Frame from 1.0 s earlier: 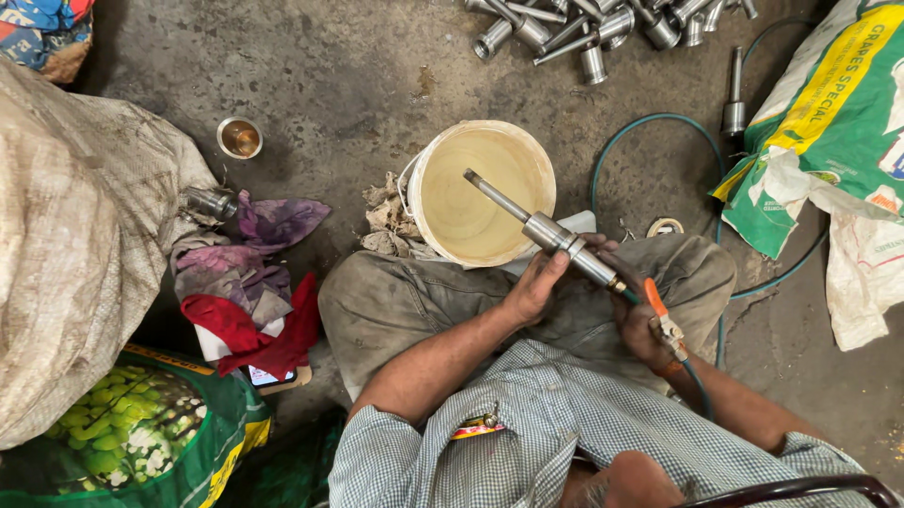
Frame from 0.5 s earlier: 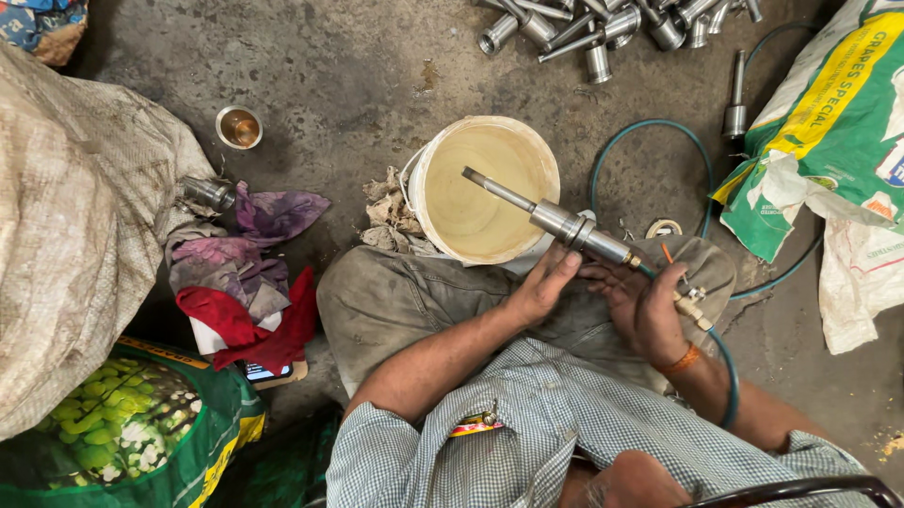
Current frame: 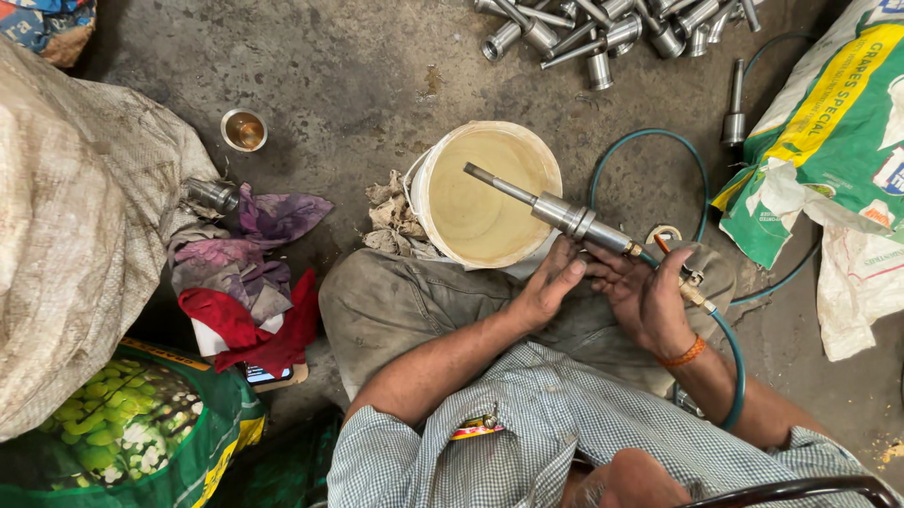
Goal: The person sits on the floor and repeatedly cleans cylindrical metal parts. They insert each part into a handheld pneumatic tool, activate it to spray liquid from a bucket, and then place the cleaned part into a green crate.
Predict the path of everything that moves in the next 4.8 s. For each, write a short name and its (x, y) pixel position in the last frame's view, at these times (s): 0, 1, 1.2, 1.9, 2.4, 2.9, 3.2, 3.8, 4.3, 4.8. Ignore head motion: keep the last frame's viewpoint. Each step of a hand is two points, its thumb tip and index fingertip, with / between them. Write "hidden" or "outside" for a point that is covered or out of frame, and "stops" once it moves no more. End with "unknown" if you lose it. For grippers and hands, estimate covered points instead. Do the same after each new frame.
cylindrical metal part with shaft: (547, 207) (521, 195) (518, 194) (513, 192) (511, 185) (509, 182) (508, 182) (513, 183) (567, 230) (619, 259)
pneumatic tool with orange valve lever and teal hose: (640, 253) (616, 230) (611, 226) (605, 221) (600, 217) (595, 213) (595, 212) (593, 211) (633, 312) (646, 350)
left hand: (578, 264)/(588, 228) (559, 250)/(579, 219) (555, 246)/(577, 222) (551, 241)/(575, 219) (549, 241)/(571, 209) (549, 238)/(566, 204) (548, 238)/(565, 202) (551, 240)/(558, 204) (571, 225)/(587, 229) (643, 258)/(646, 264)
right hand: (690, 246)/(592, 244) (667, 223)/(576, 229) (661, 219)/(581, 222) (648, 213)/(576, 220) (641, 210)/(576, 214) (633, 205)/(570, 211) (630, 204)/(570, 213) (627, 204)/(565, 219) (626, 337)/(628, 291) (644, 345)/(642, 311)

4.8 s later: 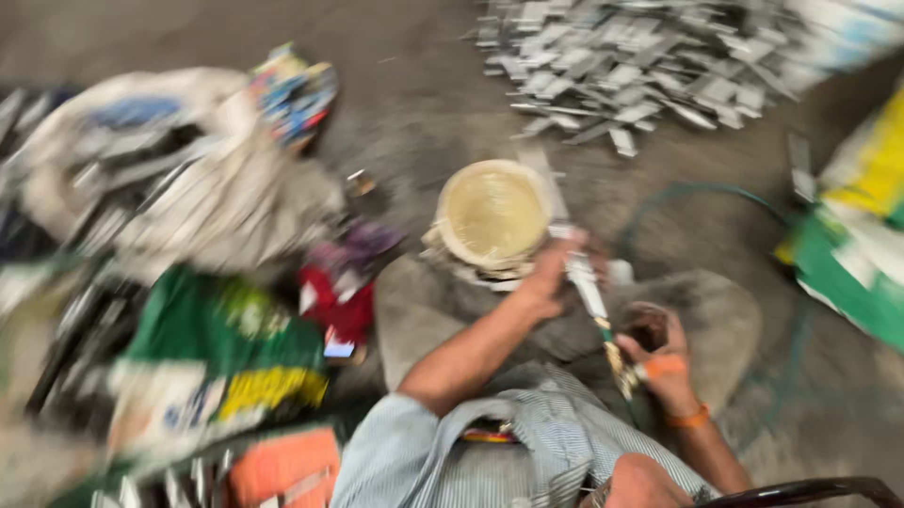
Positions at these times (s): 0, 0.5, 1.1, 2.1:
cylindrical metal part with shaft: (565, 237) (579, 257) (596, 266) (602, 258)
pneumatic tool with orange valve lever and teal hose: (605, 329) (600, 337) (611, 346) (607, 334)
left hand: (583, 234)/(596, 246) (602, 255)/(610, 248) (595, 283)/(573, 227) (588, 201)/(589, 189)
right hand: (619, 338)/(628, 313) (586, 310)/(570, 322) (579, 321)/(581, 292) (580, 306)/(586, 287)

